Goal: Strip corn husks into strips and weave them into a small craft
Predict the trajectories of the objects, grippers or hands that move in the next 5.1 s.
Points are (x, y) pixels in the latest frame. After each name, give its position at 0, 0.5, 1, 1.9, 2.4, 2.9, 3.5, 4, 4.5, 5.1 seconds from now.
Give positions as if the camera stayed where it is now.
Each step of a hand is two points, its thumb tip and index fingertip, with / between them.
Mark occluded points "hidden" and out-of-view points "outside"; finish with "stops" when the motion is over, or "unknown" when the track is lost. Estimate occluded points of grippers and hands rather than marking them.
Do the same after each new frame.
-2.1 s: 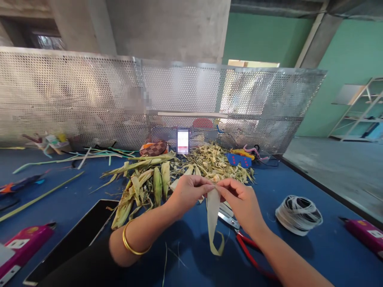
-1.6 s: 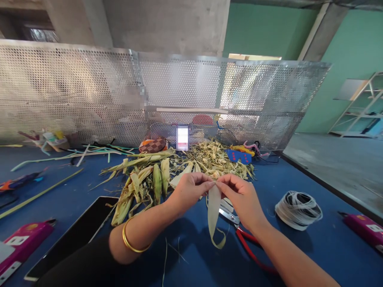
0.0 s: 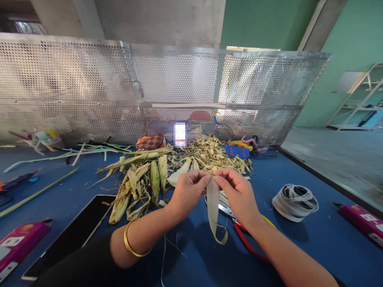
pale corn husk piece: (212, 206) (212, 208) (212, 203) (211, 205) (209, 202) (212, 201) (208, 197) (208, 192) (207, 187) (207, 181)
left hand: (212, 176)/(213, 183) (211, 175)/(211, 182) (213, 176)/(212, 182) (211, 176)/(211, 184) (209, 172)/(208, 180) (212, 176)/(210, 184) (208, 172)/(204, 183) (207, 170)/(206, 181) (209, 173)/(206, 184) (208, 173)/(207, 183)
right hand: (215, 177)/(215, 180) (212, 178)/(213, 182) (214, 178)/(217, 183) (214, 179)/(214, 183) (209, 180)/(211, 183) (215, 180)/(214, 184) (215, 187)/(208, 190) (210, 182)/(211, 185) (215, 187)/(208, 188) (209, 184)/(209, 186)

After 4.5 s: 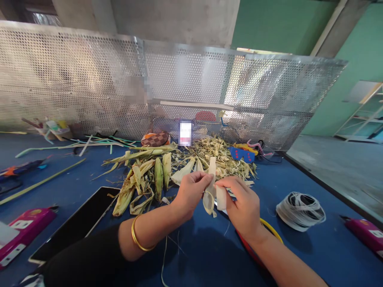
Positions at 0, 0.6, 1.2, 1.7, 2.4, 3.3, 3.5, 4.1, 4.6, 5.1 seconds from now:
pale corn husk piece: (213, 188) (212, 182) (203, 185) (193, 179) (216, 180) (219, 182) (220, 184) (219, 185) (219, 176) (217, 176)
left hand: (216, 174)/(211, 185) (215, 174)/(212, 184) (206, 165)/(203, 175) (195, 155)/(193, 163) (216, 175)/(213, 180) (222, 179)/(217, 192) (224, 180)/(220, 196) (230, 191)/(223, 207) (212, 179)/(196, 188) (186, 153)/(189, 156)
right hand: (221, 188)/(214, 189) (214, 185)/(214, 187) (216, 201)/(208, 202) (205, 254)/(192, 256) (215, 181)/(218, 194) (226, 174)/(224, 178) (230, 173)/(229, 171) (227, 175)/(223, 174) (238, 168)/(237, 169) (243, 169)/(241, 169)

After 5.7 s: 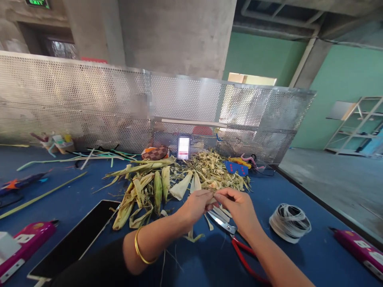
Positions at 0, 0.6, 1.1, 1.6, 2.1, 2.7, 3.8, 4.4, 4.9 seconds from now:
pale corn husk piece: (213, 197) (218, 197) (217, 198) (209, 220) (219, 195) (221, 194) (205, 183) (211, 194) (216, 204)
left hand: (217, 193)/(217, 204) (219, 196)/(219, 207) (219, 195)/(220, 206) (220, 194)/(220, 206) (219, 193)/(220, 206) (219, 194)/(213, 207) (204, 174)/(209, 186) (206, 191)/(208, 201) (207, 186)/(207, 196)
right hand: (215, 195)/(214, 199) (223, 194)/(218, 190) (221, 196)/(223, 202) (221, 197)/(224, 204) (226, 190)/(223, 195) (231, 187)/(230, 193) (208, 181)/(208, 188) (218, 187)/(218, 195) (233, 212)/(230, 215)

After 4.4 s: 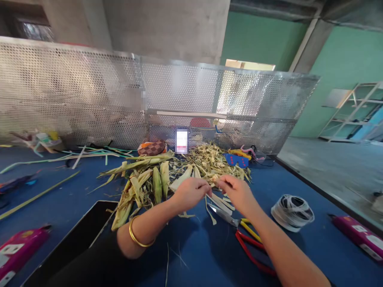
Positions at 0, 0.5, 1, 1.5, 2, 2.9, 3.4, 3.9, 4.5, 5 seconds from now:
pale corn husk piece: (213, 190) (218, 198) (217, 195) (205, 180) (209, 184) (214, 183) (214, 182) (220, 171) (213, 181) (212, 196)
left hand: (208, 187)/(210, 197) (209, 182)/(209, 192) (207, 180)/(209, 190) (198, 170)/(202, 178) (207, 178)/(208, 193) (214, 184)/(213, 197) (214, 184)/(208, 195) (188, 179)/(183, 189) (213, 182)/(215, 195) (201, 173)/(203, 183)
right hand: (219, 182)/(220, 190) (235, 205)/(232, 208) (236, 202)/(233, 206) (214, 182)/(214, 185) (212, 182)/(211, 185) (216, 183)/(214, 185) (222, 177)/(222, 183) (241, 167)/(239, 170) (216, 181)/(215, 188) (224, 202)/(225, 205)

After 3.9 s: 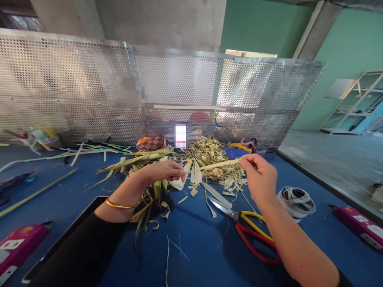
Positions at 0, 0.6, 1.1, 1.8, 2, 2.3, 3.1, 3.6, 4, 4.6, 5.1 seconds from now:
pale corn husk piece: (219, 164) (212, 174) (211, 189) hidden hidden hidden hidden hidden hidden hidden hidden
bunch of narrow corn husk strips: (217, 195) (217, 195) (214, 193) (209, 185) (210, 178) (208, 173) (208, 178) (208, 177) (209, 176) (208, 166) (210, 175)
left hand: (187, 173)/(182, 183) (212, 175)/(215, 188) (200, 166)/(202, 176) (204, 174)/(207, 183) (199, 170)/(202, 177) (196, 167)/(200, 174) (200, 169)/(203, 178) (199, 168)/(201, 175) (201, 169)/(200, 179) (181, 157)/(183, 164) (206, 172)/(207, 184)
right hand: (241, 160)/(239, 163) (216, 174)/(215, 181) (224, 195)/(225, 198) (213, 184)/(214, 189) (218, 174)/(216, 178) (218, 175)/(213, 168) (218, 175)/(214, 171) (216, 176)/(215, 180) (217, 175)/(215, 175) (233, 167)/(231, 172) (215, 179)/(211, 186)

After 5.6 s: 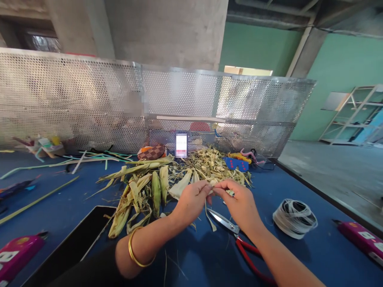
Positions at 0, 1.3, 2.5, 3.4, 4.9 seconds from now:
bunch of narrow corn husk strips: (212, 187) (218, 188) (216, 182) (212, 175) hidden
left hand: (210, 185)/(210, 201) (217, 189)/(219, 202) (203, 185)/(202, 195) (204, 175)/(211, 186) (205, 189)/(205, 187)
right hand: (216, 187)/(215, 193) (220, 183)/(219, 187) (240, 171)/(239, 176) (229, 182)/(224, 184) (199, 215)/(191, 195)

